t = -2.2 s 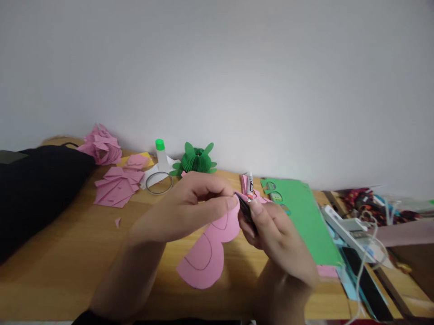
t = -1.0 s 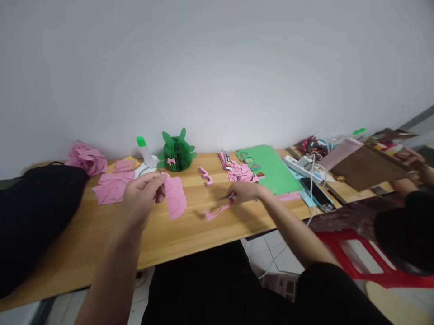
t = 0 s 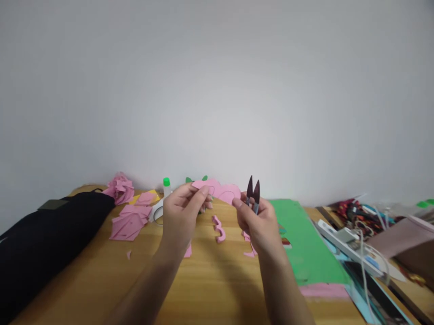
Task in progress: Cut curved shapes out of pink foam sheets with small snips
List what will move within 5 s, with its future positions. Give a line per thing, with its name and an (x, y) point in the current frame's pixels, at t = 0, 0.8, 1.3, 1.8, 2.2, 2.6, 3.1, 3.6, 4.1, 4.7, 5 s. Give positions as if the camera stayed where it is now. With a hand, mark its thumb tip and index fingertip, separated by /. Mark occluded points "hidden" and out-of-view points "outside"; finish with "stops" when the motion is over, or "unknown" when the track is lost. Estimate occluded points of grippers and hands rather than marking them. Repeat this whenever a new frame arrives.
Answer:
small black snips: (252, 197) (226, 202) (233, 199) (233, 199) (234, 200) (234, 200) (233, 200) (233, 201) stops
pink two-lobed foam piece with drawn arcs: (218, 190) (209, 184) (214, 186) (214, 187) (215, 187) (215, 187) (215, 187) (215, 186) stops
left hand: (208, 188)/(207, 199) (217, 186)/(211, 195) (226, 188)/(222, 195) (222, 188)/(220, 198) (224, 188)/(221, 196) (225, 189)/(221, 197) (225, 190)/(219, 198) (224, 188)/(219, 196) (220, 185)/(217, 196) (224, 188)/(222, 201) (224, 188)/(220, 201)
right hand: (232, 196)/(238, 202) (230, 195)/(220, 212) (239, 191)/(224, 211) (239, 190)/(225, 211) (233, 194)/(225, 212) (233, 194)/(225, 213) (236, 192)/(226, 212) (236, 192)/(225, 215) (236, 193)/(224, 216) stops

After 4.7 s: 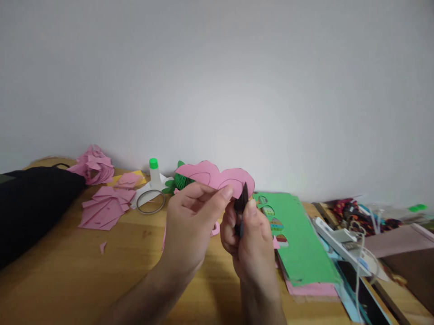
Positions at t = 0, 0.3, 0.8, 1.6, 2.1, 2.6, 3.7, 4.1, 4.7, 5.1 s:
pink two-lobed foam piece with drawn arcs: (218, 178) (218, 177) (219, 174) (220, 171) (228, 174) (230, 176) (235, 172) (237, 171) stops
left hand: (233, 186)/(228, 203) (234, 186)/(226, 204) (228, 182)/(218, 200) (228, 184)/(221, 196) (234, 194)/(233, 206) (235, 196)/(232, 209) (232, 193)/(232, 200) (232, 191)/(232, 198) (229, 188)/(228, 195) (226, 186)/(224, 196)
right hand: (249, 196)/(230, 226) (247, 198)/(228, 227) (244, 199)/(230, 229) (243, 201)/(229, 231) (246, 200)/(232, 230) (251, 199)/(232, 229) (251, 201)/(230, 229) (249, 201)/(230, 232) stops

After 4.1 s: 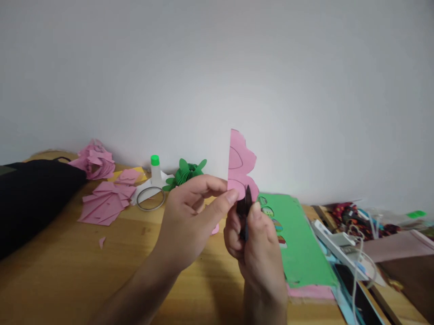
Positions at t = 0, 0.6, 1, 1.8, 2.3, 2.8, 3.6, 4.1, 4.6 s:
pink two-lobed foam piece with drawn arcs: (240, 171) (244, 170) (243, 170) (244, 170) (245, 170) (246, 171) (249, 180) stops

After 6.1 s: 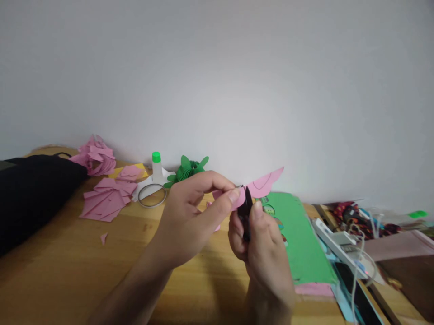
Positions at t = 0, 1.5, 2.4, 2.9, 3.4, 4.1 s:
small black snips: (245, 209) (246, 213) (246, 205) (278, 203) (279, 202) (339, 210)
pink two-lobed foam piece with drawn arcs: (256, 188) (258, 198) (252, 180) (234, 175) (235, 176) (237, 178)
small pink half-oval foam cutout: hidden hidden hidden hidden (245, 200) (287, 200)
left hand: (234, 192)/(236, 205) (235, 194)/(233, 209) (239, 197)/(240, 205) (239, 200)/(244, 209) (242, 198)/(254, 207) (239, 202)/(251, 195)
right hand: (251, 200)/(234, 239) (245, 207)/(244, 248) (254, 196)/(241, 232) (246, 203)/(248, 206) (247, 200)/(245, 206) (295, 197)/(296, 204)

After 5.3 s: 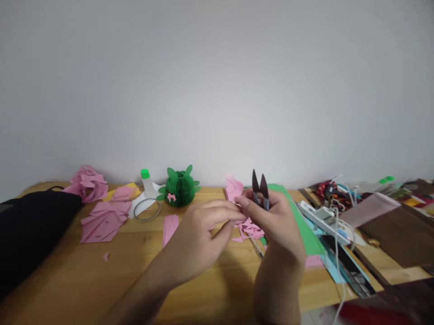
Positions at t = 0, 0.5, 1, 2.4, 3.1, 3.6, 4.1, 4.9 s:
small black snips: (260, 192) (278, 264) outside (237, 286) (227, 217) (226, 226) (229, 247) (233, 276)
pink two-lobed foam piece with drawn arcs: (235, 191) (221, 277) (231, 293) (242, 255) (231, 199) (230, 209) (235, 232) (238, 265)
left hand: (232, 221)/(255, 225) (210, 261)/(210, 286) (182, 321)/outside (213, 265)/(220, 281) (211, 202)/(216, 210) (210, 208)/(214, 212) (210, 224)/(221, 235) (203, 240)/(219, 259)
right hand: (240, 194)/(243, 207) (242, 280)/(252, 284) outside (246, 288)/(224, 314) (231, 214)/(222, 240) (230, 224)/(221, 251) (234, 246)/(223, 276) (239, 279)/(224, 313)

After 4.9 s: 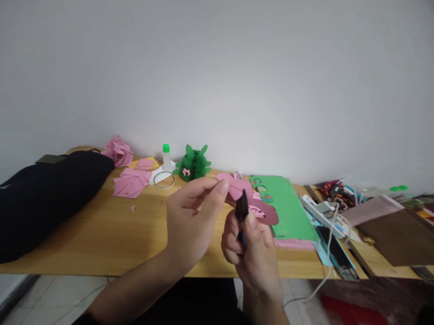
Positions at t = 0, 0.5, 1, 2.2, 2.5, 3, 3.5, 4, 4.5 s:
pink two-lobed foam piece with drawn arcs: (250, 198) (253, 200) (231, 179) (245, 187) stops
left hand: (225, 181)/(236, 193) (238, 197)/(241, 205) (221, 177)/(222, 188) (230, 187)/(235, 199) (233, 187)/(238, 198) stops

